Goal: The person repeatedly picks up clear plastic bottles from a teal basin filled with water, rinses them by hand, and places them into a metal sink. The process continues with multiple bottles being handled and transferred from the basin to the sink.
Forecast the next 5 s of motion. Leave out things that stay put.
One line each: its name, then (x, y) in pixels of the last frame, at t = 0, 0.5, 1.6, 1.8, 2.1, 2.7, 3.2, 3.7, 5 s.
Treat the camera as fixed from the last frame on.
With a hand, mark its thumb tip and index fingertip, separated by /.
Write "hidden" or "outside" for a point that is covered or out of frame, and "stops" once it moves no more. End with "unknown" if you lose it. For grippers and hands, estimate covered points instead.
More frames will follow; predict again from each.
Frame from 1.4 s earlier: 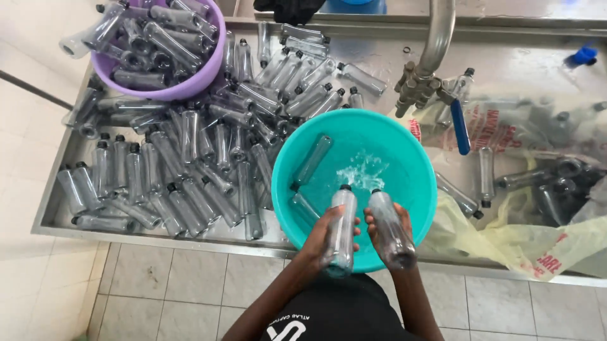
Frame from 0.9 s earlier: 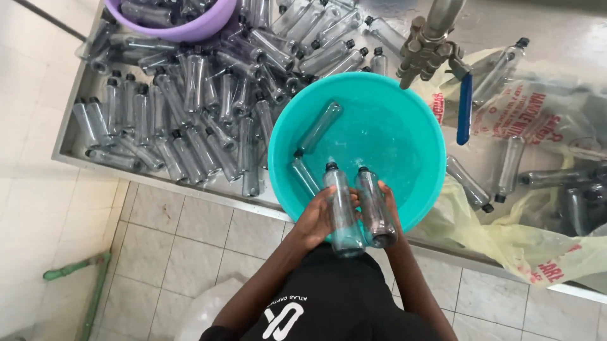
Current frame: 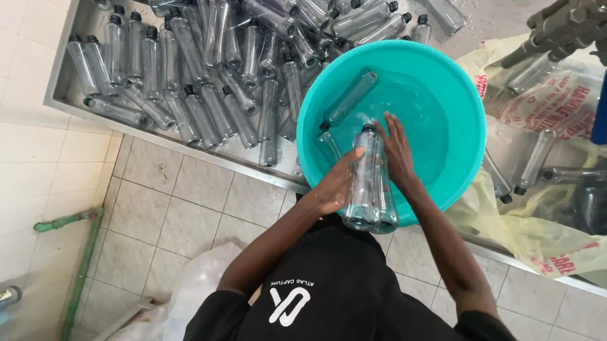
clear plastic bottle with black neck: (363, 180) (315, 143) (334, 146) (327, 132) (268, 49) (276, 40) stops
clear plastic bottle with black neck: (383, 188) (330, 160) (337, 169) (334, 154) (280, 64) hidden hidden hidden hidden
clear plastic bottle with black neck: (350, 99) hidden hidden hidden (363, 139) (393, 125) (392, 124) (385, 127) (393, 138)
clear plastic bottle with black neck: (331, 150) hidden hidden hidden (357, 159) (368, 135) (368, 137) (361, 141) (363, 139)
left hand: (366, 147)/(387, 165) (309, 109)/(332, 121) (332, 106)/(353, 133) (325, 96)/(347, 120) (257, 8)/(289, 34) (305, 68)/(298, 52) (316, 226)/(320, 228) (324, 238)/(328, 241) (380, 140)/(360, 122)
right hand: (382, 146)/(373, 123) (353, 129)/(365, 118) (355, 167)/(345, 153) (357, 178)/(350, 154) (353, 175)/(360, 150) (354, 139)/(383, 125) (354, 141)/(379, 125) (349, 145)/(373, 127) (385, 135)/(403, 133)

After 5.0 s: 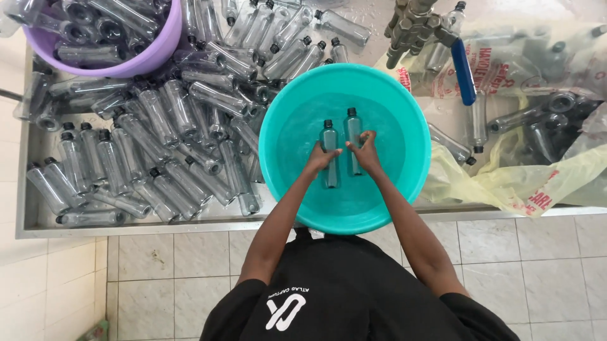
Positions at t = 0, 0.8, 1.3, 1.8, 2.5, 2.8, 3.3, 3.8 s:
right hand: (347, 143)/(362, 134) (338, 147)/(347, 137) (337, 147)/(351, 136) (338, 148)/(353, 137) (337, 147)/(354, 137) (337, 147)/(351, 136) (340, 150)/(353, 140) (340, 151)/(354, 142)

